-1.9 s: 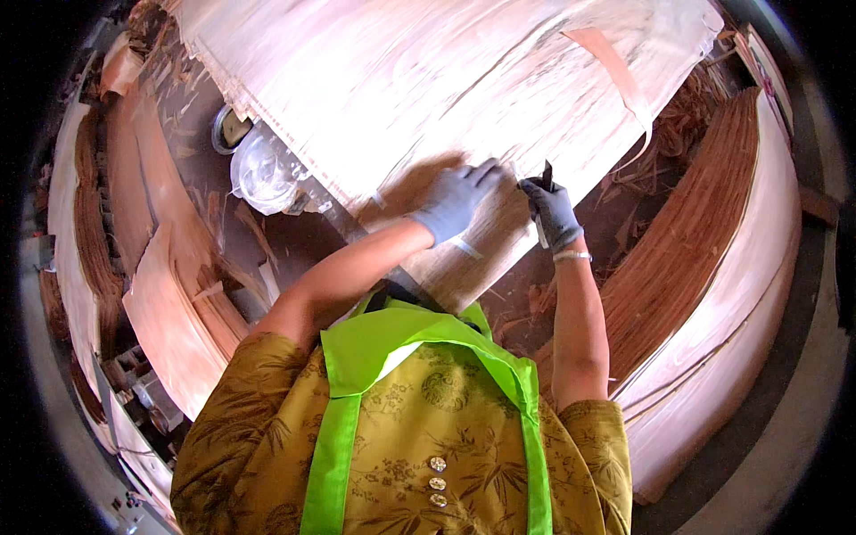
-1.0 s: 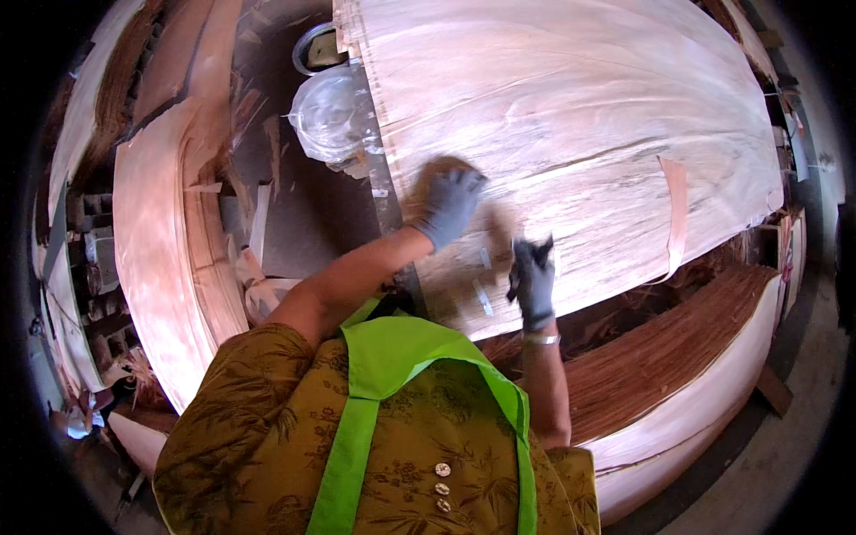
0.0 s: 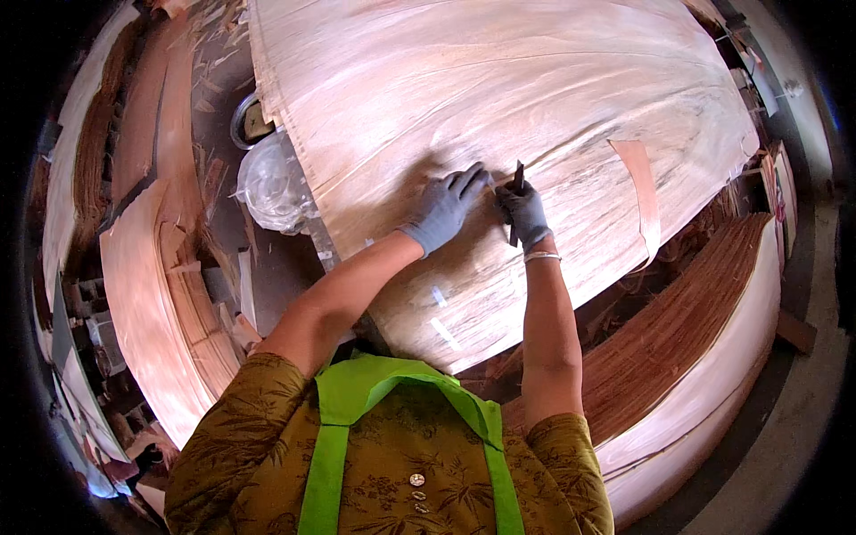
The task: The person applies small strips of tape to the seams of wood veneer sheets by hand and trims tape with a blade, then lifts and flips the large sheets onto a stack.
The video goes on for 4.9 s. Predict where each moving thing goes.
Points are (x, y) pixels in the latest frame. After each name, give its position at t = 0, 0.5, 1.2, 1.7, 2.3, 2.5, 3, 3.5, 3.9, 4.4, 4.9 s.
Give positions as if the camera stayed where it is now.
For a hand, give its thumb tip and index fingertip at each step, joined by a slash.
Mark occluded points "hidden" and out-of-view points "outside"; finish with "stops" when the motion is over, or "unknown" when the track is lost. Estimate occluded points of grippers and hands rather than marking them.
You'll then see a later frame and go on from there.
large pale wood veneer sheet: (515, 114) (515, 114) (515, 114) (515, 114) (515, 114) (515, 114) (515, 114) (515, 114) (515, 114) (515, 114) (468, 88)
small dark blade: (518, 187) (510, 187) (655, 253) (619, 322) (506, 491) (529, 502) (550, 484) (527, 488) (499, 450) (432, 351) (373, 302)
reddish veneer offcut strip: (643, 191) (643, 191) (642, 193) (638, 254) hidden hidden hidden hidden hidden hidden hidden
long thin bamboo stick: (702, 408) (702, 408) (702, 408) (702, 408) (702, 408) (646, 505) (663, 487) (645, 482) (654, 429) (606, 178) (523, 119)
left hand: (465, 203)/(482, 176) (470, 204)/(487, 195) (464, 212)/(480, 200) (460, 211)/(477, 192) (431, 240)/(451, 215) (373, 283)/(380, 257) (376, 357)/(388, 342) (276, 350)/(277, 334) (213, 332)/(209, 318) (228, 219)/(229, 201) (295, 119)/(299, 126)
right hand: (499, 189)/(502, 189) (497, 189)/(508, 189) (644, 241)/(655, 243) (619, 317)/(614, 323) (505, 488)/(508, 487) (530, 497)/(531, 499) (551, 483)/(549, 482) (545, 481)/(534, 480) (510, 448)/(512, 443) (446, 327)/(438, 329) (382, 281)/(371, 280)

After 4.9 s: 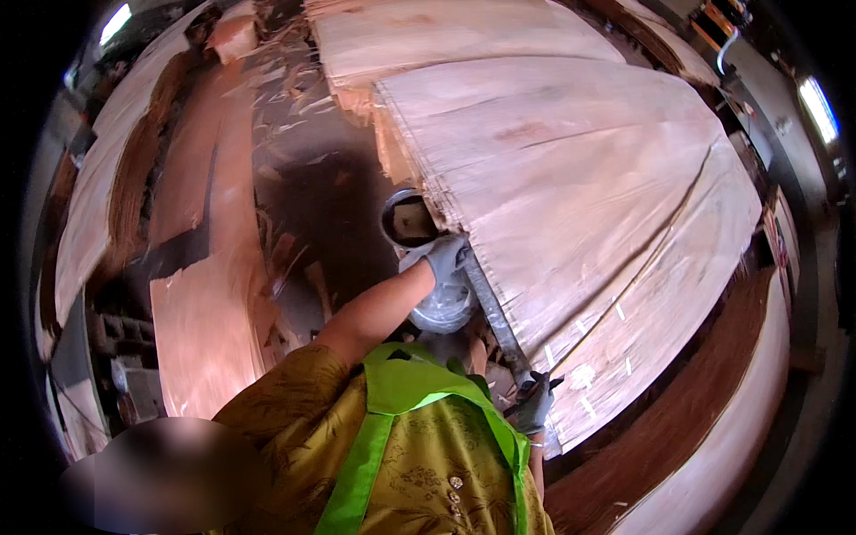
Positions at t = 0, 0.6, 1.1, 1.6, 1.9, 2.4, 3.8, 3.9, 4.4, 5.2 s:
large pale wood veneer sheet: (595, 227) (600, 248) (634, 248) (639, 267) (635, 273) (640, 300) (650, 409) (651, 416) (651, 413) (665, 395)
small dark blade: (538, 393) (529, 385) hidden hidden hidden (566, 334) outside outside outside outside
long thin bamboo stick: (649, 261) (642, 256) (649, 236) (609, 282) (579, 312) (522, 361) outside outside outside hidden
left hand: (471, 236)/(472, 243) (473, 180)/(479, 188) (617, 238)/(621, 228) (578, 395)/(578, 383) (556, 359)/(564, 354) (483, 376)/(505, 377) (511, 416)/(511, 415) (519, 414)/(520, 412) (550, 368)/(555, 364) (564, 403)/(565, 392)
right hand: (548, 376)/(533, 376) (527, 370)/(524, 379) (475, 344)/(472, 342) (484, 337)/(481, 328) (496, 335)/(491, 329) (566, 326)/(558, 332) outside outside outside outside

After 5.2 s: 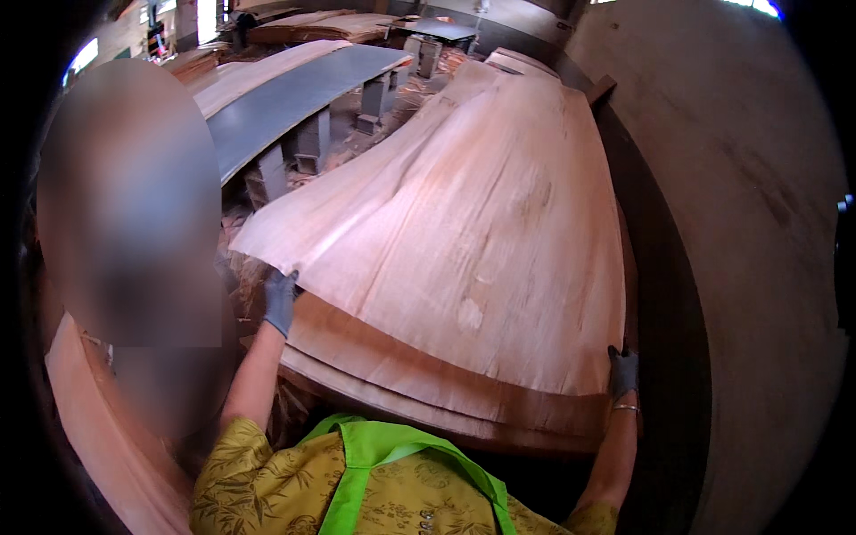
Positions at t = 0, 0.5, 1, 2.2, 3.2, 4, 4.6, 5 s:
large pale wood veneer sheet: (475, 227) (451, 239) (444, 242) (464, 247) (484, 255) (486, 262) (458, 259) (458, 259)
small dark blade: (625, 353) (613, 358) (594, 391) hidden hidden hidden hidden (522, 424)
long thin bamboo stick: hidden hidden hidden hidden hidden (624, 246) (528, 307) (505, 276)
left hand: (293, 272)/(288, 263) (294, 304)/(294, 300) (285, 322)/(272, 319) (296, 302)/(291, 298) (340, 343)/(334, 332) (343, 341)/(339, 328) (353, 346)/(352, 333) (353, 344)/(356, 333)
right hand: (606, 346)/(608, 344) (606, 357)/(617, 351) (594, 393)/(605, 390) (596, 373)/(599, 367) (592, 439)/(599, 441) (581, 465)/(578, 465) (541, 481)/(532, 483) (512, 420)/(505, 434)

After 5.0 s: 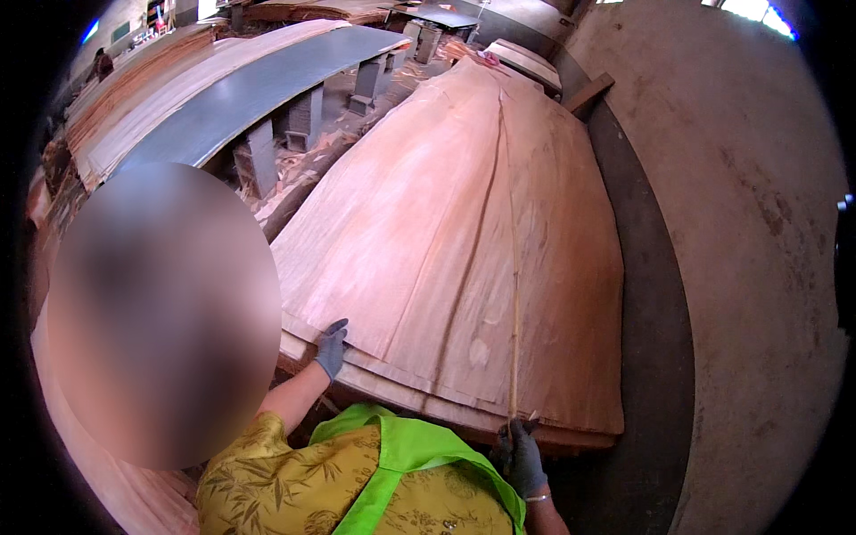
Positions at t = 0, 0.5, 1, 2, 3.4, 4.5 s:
small dark blade: (527, 425) hidden hidden hidden (770, 428) (634, 412)
long thin bamboo stick: (516, 267) (532, 290) (540, 284) (495, 253) (685, 242) (594, 221)
left hand: (345, 331)/(348, 319) (345, 334)/(349, 323) (347, 335)/(351, 324) (346, 335)/(350, 324) (423, 374)/(429, 368) (399, 371)/(404, 367)
right hand: (517, 421)/(509, 436) (534, 476)/(526, 484) (552, 532)/(537, 529) (507, 449)/(510, 451) (774, 435)/(783, 421) (623, 409)/(628, 407)

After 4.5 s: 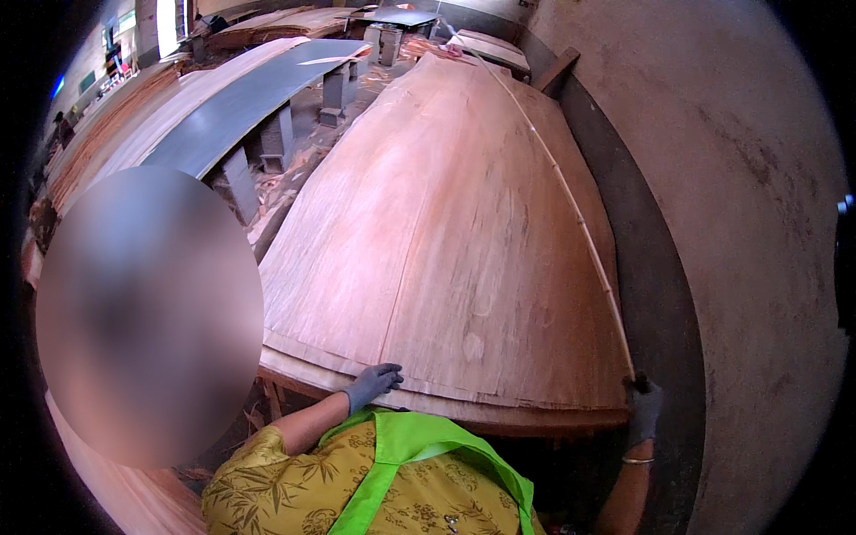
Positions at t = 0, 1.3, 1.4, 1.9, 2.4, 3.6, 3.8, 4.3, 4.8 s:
small dark blade: (639, 384) (572, 388) (571, 379) (572, 335) (556, 329) (540, 304) (540, 343) (515, 383) (618, 411)
long thin bamboo stick: (568, 194) (566, 241) (562, 236) (562, 215) (496, 190) (465, 176) (498, 230) (493, 275) (508, 284)
left hand: (395, 375)/(400, 370) (360, 350)/(360, 341) (359, 351)/(359, 342) (361, 351)/(361, 342) (364, 351)/(363, 342) (294, 337)/(292, 335) (298, 335)/(299, 337) (461, 345)/(466, 341) (468, 371)/(471, 369)
right hand: (627, 383)/(632, 379) (561, 386)/(559, 395) (559, 376)/(558, 386) (563, 334)/(564, 342) (541, 327)/(543, 337) (521, 288)/(521, 289) (531, 336)/(528, 337) (515, 381)/(509, 375) (614, 405)/(619, 404)

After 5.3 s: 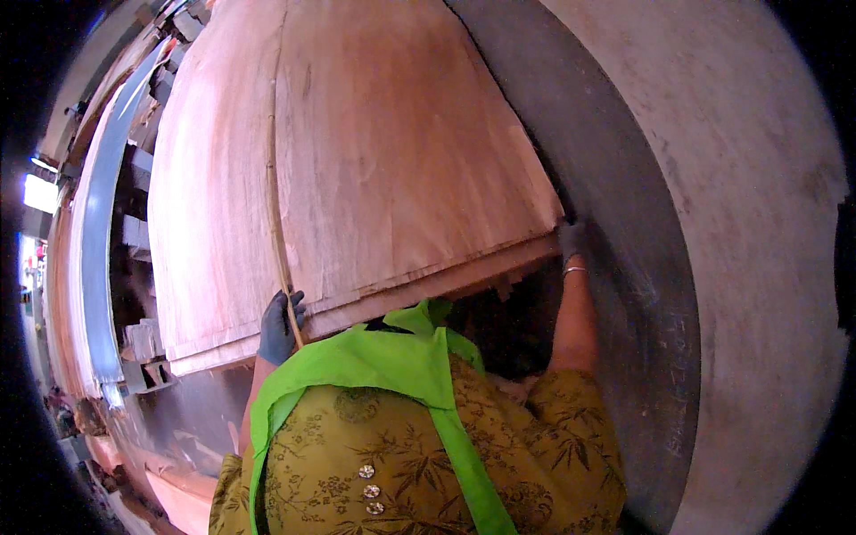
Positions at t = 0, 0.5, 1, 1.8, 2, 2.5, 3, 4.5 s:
large pale wood veneer sheet: (334, 140) (337, 144) (272, 124) (219, 148) (213, 154) (199, 210) (187, 214) (205, 200)
small dark blade: (551, 219) (539, 212) (531, 167) (262, 243) (261, 271) (367, 226) hidden hidden
long thin bamboo stick: (272, 174) (276, 172) (259, 165) (306, 211) (322, 225) (368, 268) (418, 203) hidden
left hand: (280, 297)/(292, 289) (287, 294)/(295, 288) (290, 294)/(292, 287) (390, 299)/(404, 307) (377, 332)/(390, 330) (366, 298)/(379, 304) (214, 336)/(233, 307) (191, 334)/(200, 337)
right hand: (561, 214)/(574, 214) (531, 217)/(542, 212) (516, 170)/(524, 173) (245, 250)/(254, 246) (248, 276)/(254, 272) (356, 225)/(364, 234) (385, 187)/(375, 152) (445, 226)/(458, 216)

